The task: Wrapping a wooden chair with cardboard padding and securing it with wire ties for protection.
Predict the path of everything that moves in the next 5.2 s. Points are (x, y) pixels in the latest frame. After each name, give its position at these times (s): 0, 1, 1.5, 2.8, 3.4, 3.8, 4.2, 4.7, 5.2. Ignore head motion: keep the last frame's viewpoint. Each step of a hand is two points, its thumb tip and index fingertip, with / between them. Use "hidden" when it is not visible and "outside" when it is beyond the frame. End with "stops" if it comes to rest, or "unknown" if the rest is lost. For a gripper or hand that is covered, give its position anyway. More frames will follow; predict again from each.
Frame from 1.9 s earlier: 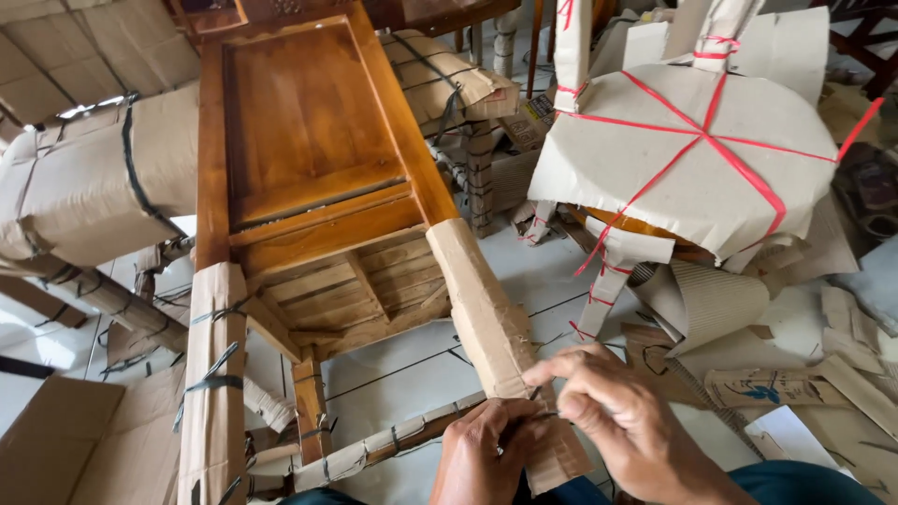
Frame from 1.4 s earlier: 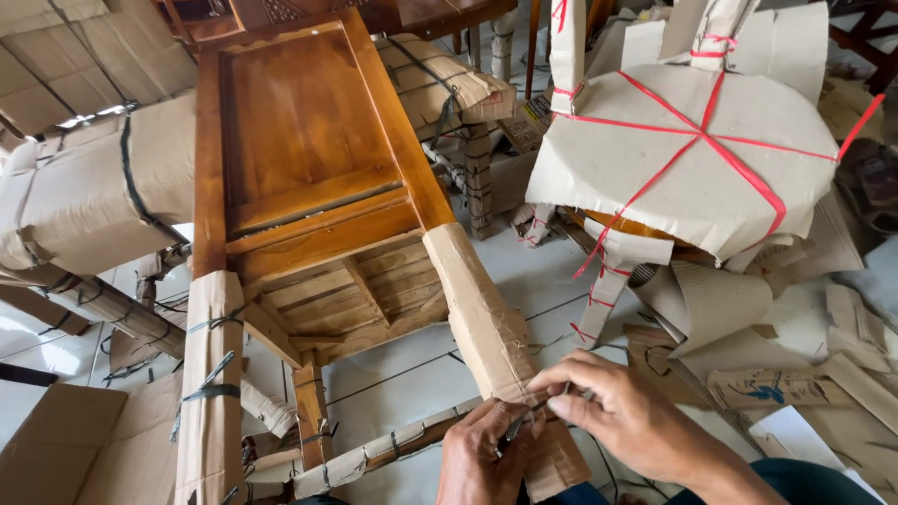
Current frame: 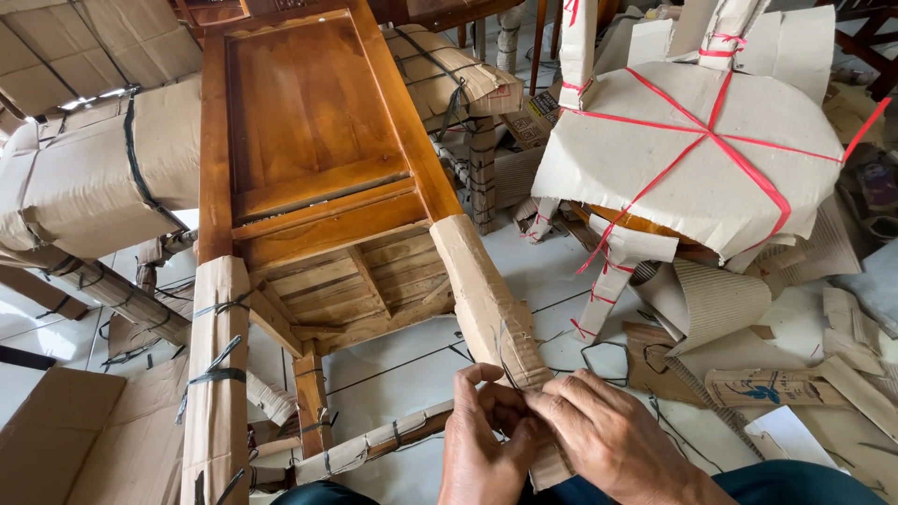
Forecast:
black plastic tie: (516, 389) (528, 397) (528, 404) (533, 414) stops
blue plastic basin of ties: hidden hidden hidden outside outside (659, 423) (634, 381) (622, 340) (622, 340)
left hand: (523, 430)/(500, 375) (529, 419)/(502, 390) (544, 430)/(531, 416) (485, 413)/(478, 414) (473, 406)/(469, 407) (476, 379)/(477, 380) (470, 331)/(476, 339) (450, 331)/(456, 341) (465, 334)/(474, 346)
right hand: (548, 422)/(528, 391) (561, 419)/(543, 407) (542, 404)/(546, 412) (589, 459)/(593, 452) (615, 476)/(595, 456) (719, 403)/(712, 397) (709, 413)/(728, 398) (628, 400)/(638, 396) (652, 344)/(644, 361)

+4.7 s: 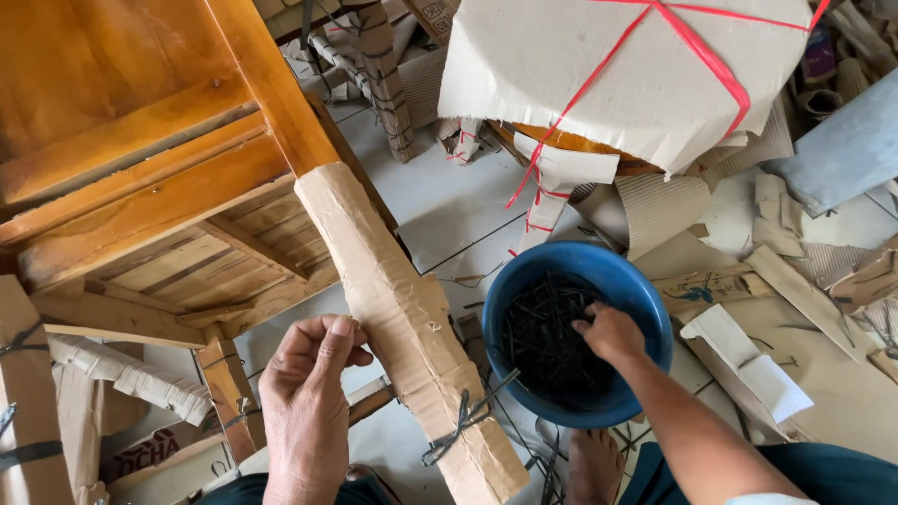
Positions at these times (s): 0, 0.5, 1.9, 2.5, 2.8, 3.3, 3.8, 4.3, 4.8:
black plastic tie: hidden (590, 301) (374, 205) (363, 202) (365, 205) (386, 236) (394, 247) (416, 234) (427, 226)
left hand: (342, 325)/(356, 333) (355, 336)/(373, 345) (343, 275)/(353, 295) (352, 270)/(358, 295) (353, 271)/(362, 301) (398, 297)/(408, 282) (419, 301)/(412, 297) (396, 256)/(395, 231) (405, 246)/(410, 237)
right hand: (579, 325)/(589, 318) (602, 274)/(593, 293) (412, 217)/(417, 234) (368, 231)/(378, 210) (378, 238)/(394, 231) (415, 223)/(411, 243) (414, 274)/(400, 281) (426, 209)/(434, 233) (439, 202)/(448, 223)

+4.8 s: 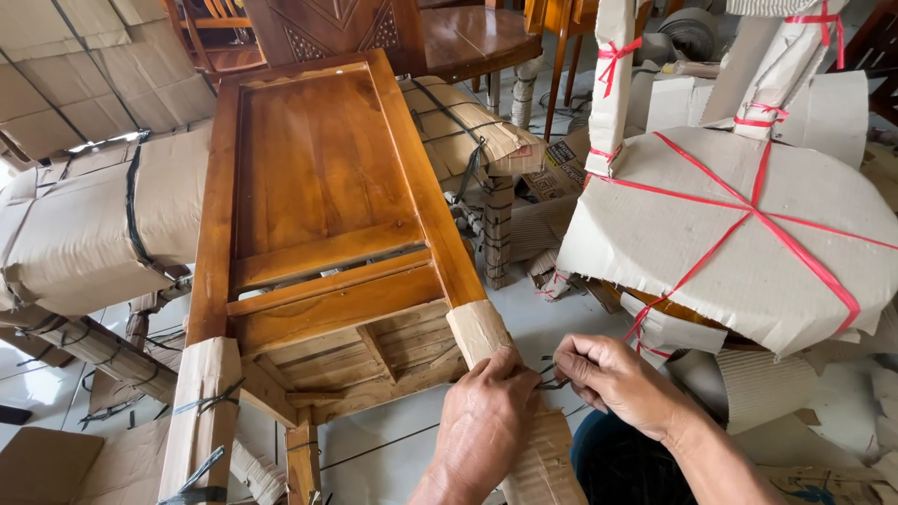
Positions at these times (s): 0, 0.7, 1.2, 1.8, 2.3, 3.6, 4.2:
black plastic tie: (547, 382) (536, 364) (518, 355) (497, 358) (507, 381) (498, 388) (510, 380)
left hand: (529, 397)/(534, 390) (528, 380)/(527, 385) (523, 367)/(515, 397) (501, 353)/(493, 386) (491, 412)/(505, 393) (485, 367)/(481, 364) (507, 392)/(507, 394)
right hand: (557, 362)/(564, 381) (538, 356)/(548, 373) (538, 368)/(529, 364) (521, 384)/(513, 355) (514, 385)/(518, 396) (515, 387)/(518, 399) (519, 372)/(519, 383)

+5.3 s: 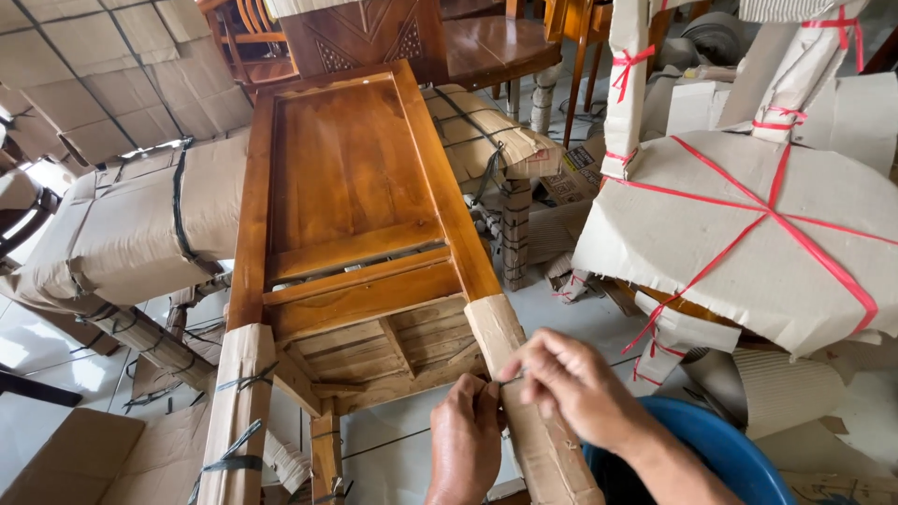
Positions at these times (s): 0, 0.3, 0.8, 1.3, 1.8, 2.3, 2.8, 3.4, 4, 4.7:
black plastic tie: (502, 383) (500, 384) (509, 374) (513, 371) (511, 372) (512, 360) (502, 354) (494, 356) (502, 367) (493, 358)
left hand: (496, 387)/(494, 412) (501, 388)/(497, 410) (466, 362)/(473, 376) (461, 366)/(480, 389) (472, 353)/(492, 370) (517, 386)/(520, 374) (513, 367)/(516, 373) (495, 362)/(486, 340) (499, 381)/(468, 340) (498, 376)/(499, 365)
right hand: (527, 356)/(516, 379) (519, 339)/(518, 370) (537, 318)/(532, 348) (539, 317)/(536, 346) (538, 338)/(541, 373) (515, 329)/(510, 353) (526, 362)/(511, 352) (508, 377)/(505, 360) (523, 375)/(506, 361) (517, 365)/(518, 367)

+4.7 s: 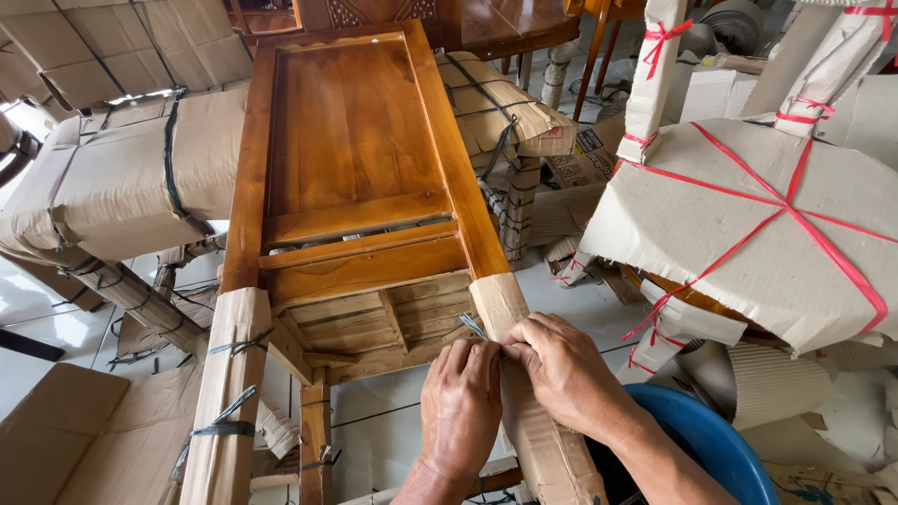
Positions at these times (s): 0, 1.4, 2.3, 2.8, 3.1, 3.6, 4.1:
black plastic tie: (491, 342) (503, 357) (505, 353) (505, 346) (505, 362) stops
left hand: (496, 361)/(498, 350) (489, 379)/(485, 374) (474, 367)/(490, 371) (488, 349)/(495, 358) (475, 345)/(481, 359) (463, 349)/(466, 355) (533, 415)/(507, 369)
right hand: (516, 351)/(517, 354) (532, 334)/(541, 340) (531, 331)/(540, 337) (516, 339)/(511, 336) (514, 324)/(516, 353) (528, 324)/(533, 336) (523, 386)/(518, 328)

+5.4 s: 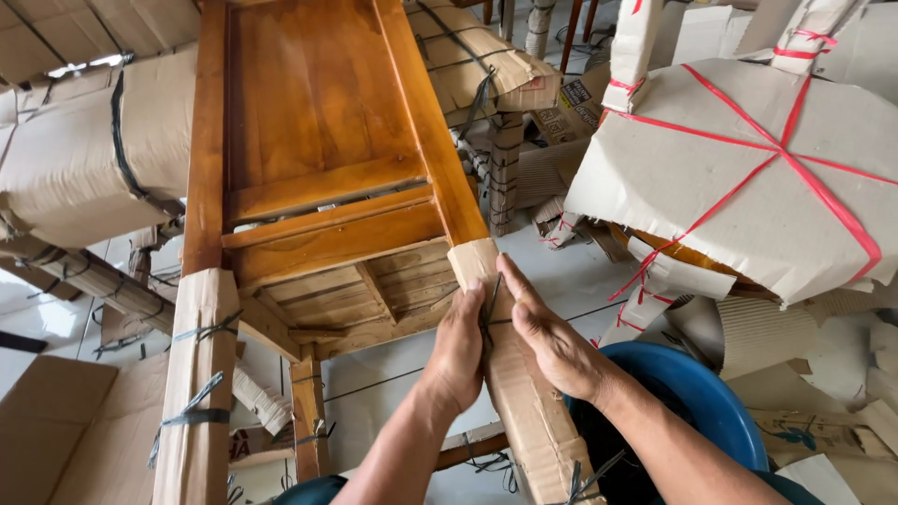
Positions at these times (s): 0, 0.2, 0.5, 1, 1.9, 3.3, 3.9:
black plastic tie: hidden hidden hidden hidden (652, 408) (443, 255) (468, 226)
left hand: (471, 278)/(479, 280) (488, 302)/(497, 308) (485, 305)/(499, 316) (483, 312)/(493, 326) (478, 310)/(494, 326) (414, 228)/(438, 235) (476, 253)/(485, 254)
right hand: (518, 299)/(500, 252) (510, 326)/(503, 266) (548, 352)/(526, 302) (615, 366)/(607, 371) (677, 416)/(684, 420) (527, 242)/(536, 263) (461, 219)/(473, 229)

